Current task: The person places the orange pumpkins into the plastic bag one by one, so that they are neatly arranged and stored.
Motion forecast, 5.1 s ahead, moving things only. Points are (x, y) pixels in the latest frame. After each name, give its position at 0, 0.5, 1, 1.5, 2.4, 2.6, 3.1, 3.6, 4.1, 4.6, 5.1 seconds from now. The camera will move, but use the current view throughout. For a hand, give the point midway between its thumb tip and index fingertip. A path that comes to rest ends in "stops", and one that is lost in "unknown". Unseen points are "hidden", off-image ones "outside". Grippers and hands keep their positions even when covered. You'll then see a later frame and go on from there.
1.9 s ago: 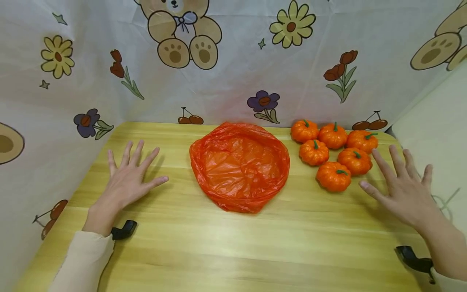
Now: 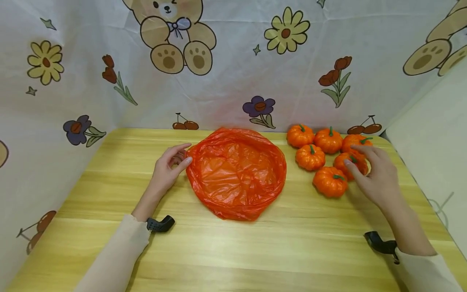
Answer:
small orange pumpkin: (349, 164) (349, 164) (349, 165) (350, 167) (345, 147) (338, 143) (308, 132) (277, 122) (255, 117) (241, 129) (232, 141)
left hand: (193, 152) (199, 159) stops
right hand: (353, 155) (353, 160) (354, 163) (355, 165) (348, 144) (342, 141) (311, 129) (279, 120) (256, 115) (242, 127) (231, 140)

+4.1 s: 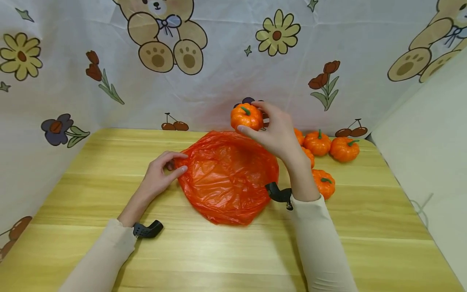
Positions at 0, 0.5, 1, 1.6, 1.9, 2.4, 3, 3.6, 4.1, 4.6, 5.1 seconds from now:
small orange pumpkin: (247, 118) (232, 130) (223, 143) (218, 147) stops
small orange pumpkin: (324, 184) (324, 184) (324, 184) (324, 184) (324, 184) (324, 184) (324, 184) (324, 184) (324, 184) (324, 184) (316, 193)
right hand: (247, 117) (233, 128) (222, 141) (219, 145) (220, 142) (232, 133) (269, 134) (314, 147) (338, 161) (326, 178) (316, 186)

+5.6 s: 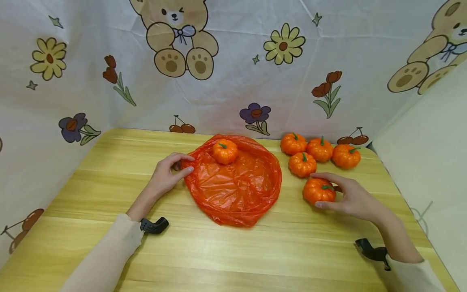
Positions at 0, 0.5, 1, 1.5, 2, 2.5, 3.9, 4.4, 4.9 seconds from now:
small orange pumpkin: (319, 191) (317, 189) (309, 174) (281, 149) (266, 124) (251, 118) (206, 163) stops
right hand: (317, 190) (316, 188) (307, 174) (280, 147) (267, 121) (252, 115) (204, 162) stops

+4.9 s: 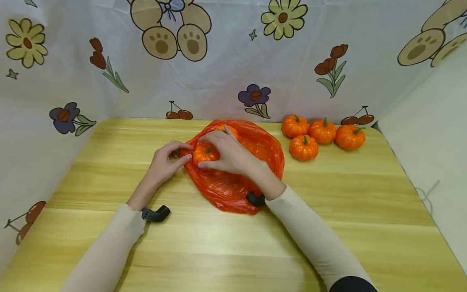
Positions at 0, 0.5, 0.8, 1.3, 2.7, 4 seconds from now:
right hand: (201, 154) (207, 148) (228, 138) (269, 130) (314, 143) (305, 151)

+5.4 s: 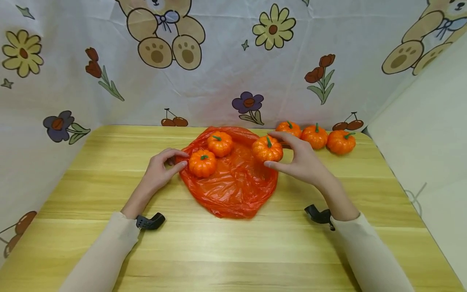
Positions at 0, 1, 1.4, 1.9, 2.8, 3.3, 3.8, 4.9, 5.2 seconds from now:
small orange pumpkin: (267, 150) (221, 181) (218, 188) (218, 188) (212, 189) stops
right hand: (270, 149) (223, 182) (220, 188) (227, 185) (225, 184) (251, 155) (288, 133) (351, 118) (368, 122)

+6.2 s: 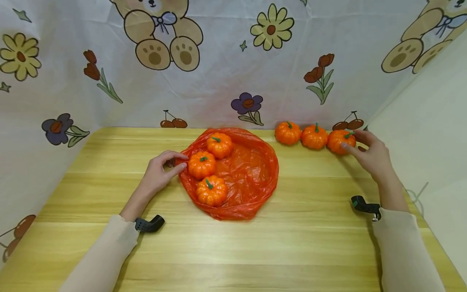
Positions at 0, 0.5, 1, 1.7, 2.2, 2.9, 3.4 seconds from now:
small orange pumpkin: (341, 142) (339, 144) (344, 141) (341, 132) (323, 131) (295, 135) (277, 138)
right hand: (352, 137) (346, 142) (350, 139) (347, 129) (327, 128) (300, 134) (279, 137)

